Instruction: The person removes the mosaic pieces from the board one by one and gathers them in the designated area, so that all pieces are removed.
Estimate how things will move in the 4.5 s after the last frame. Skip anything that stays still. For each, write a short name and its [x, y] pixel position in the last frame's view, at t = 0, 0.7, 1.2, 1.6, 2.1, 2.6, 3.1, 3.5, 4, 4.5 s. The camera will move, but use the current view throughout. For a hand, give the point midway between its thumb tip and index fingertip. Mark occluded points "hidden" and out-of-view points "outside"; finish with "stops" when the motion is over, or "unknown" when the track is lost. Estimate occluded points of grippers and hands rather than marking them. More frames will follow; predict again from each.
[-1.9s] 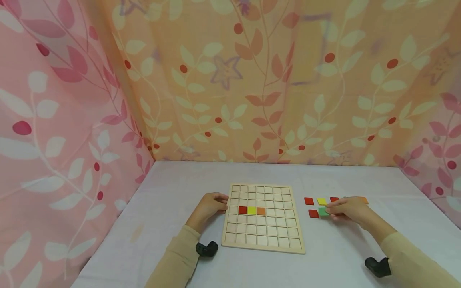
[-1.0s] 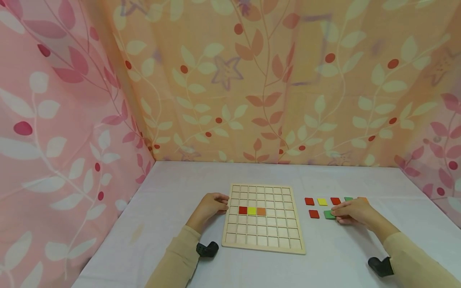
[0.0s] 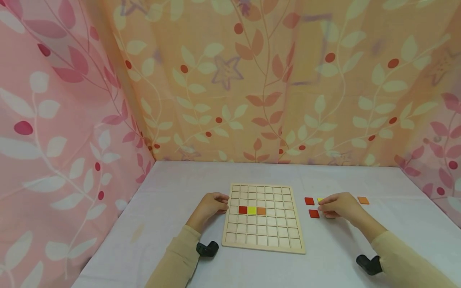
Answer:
orange square tile: [261, 211] [261, 211] [261, 211] [261, 211] [262, 211] [261, 211] [266, 210] [279, 209] [297, 209] [311, 209]
right hand: [320, 209] [283, 207] [269, 209] [264, 211] [263, 212] [263, 210] [267, 208] [282, 208] [299, 207] [314, 208]

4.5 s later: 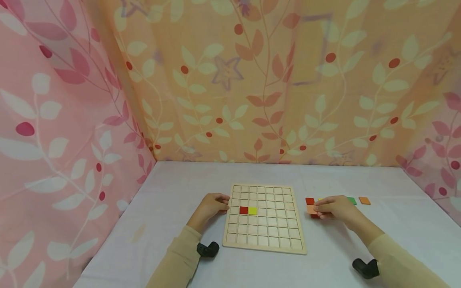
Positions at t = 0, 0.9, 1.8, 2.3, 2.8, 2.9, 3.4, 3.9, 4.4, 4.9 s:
orange square tile: [312, 210] [332, 212] [341, 213] [345, 214] stops
right hand: [315, 208] [336, 209] unknown

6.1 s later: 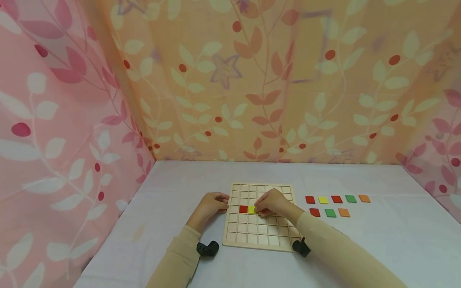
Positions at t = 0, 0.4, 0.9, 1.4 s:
yellow square tile: [252, 210] [252, 209] [252, 208] [269, 204]
right hand: [253, 210] [254, 209] [253, 207] [269, 201]

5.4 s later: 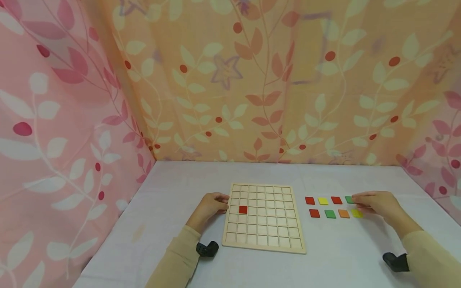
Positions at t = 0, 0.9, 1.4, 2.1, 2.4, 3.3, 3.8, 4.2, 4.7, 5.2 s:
red square tile: [243, 210] [243, 210] [243, 210] [243, 210] [243, 210] [243, 210] [243, 209] [243, 209] [260, 204] [283, 204]
right hand: [353, 200] [288, 200] [268, 203] [251, 208] [248, 209] [245, 210] [244, 208] [244, 207] [260, 202] [284, 202]

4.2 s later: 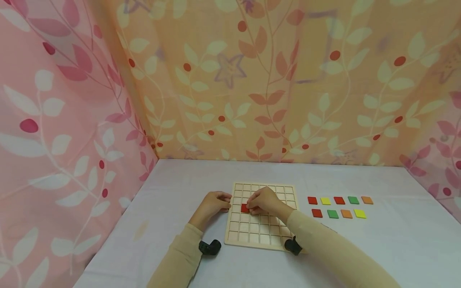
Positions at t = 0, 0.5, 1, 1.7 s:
red square tile: [246, 208] [262, 204] [285, 204] hidden
right hand: [246, 206] [263, 201] [286, 202] unknown

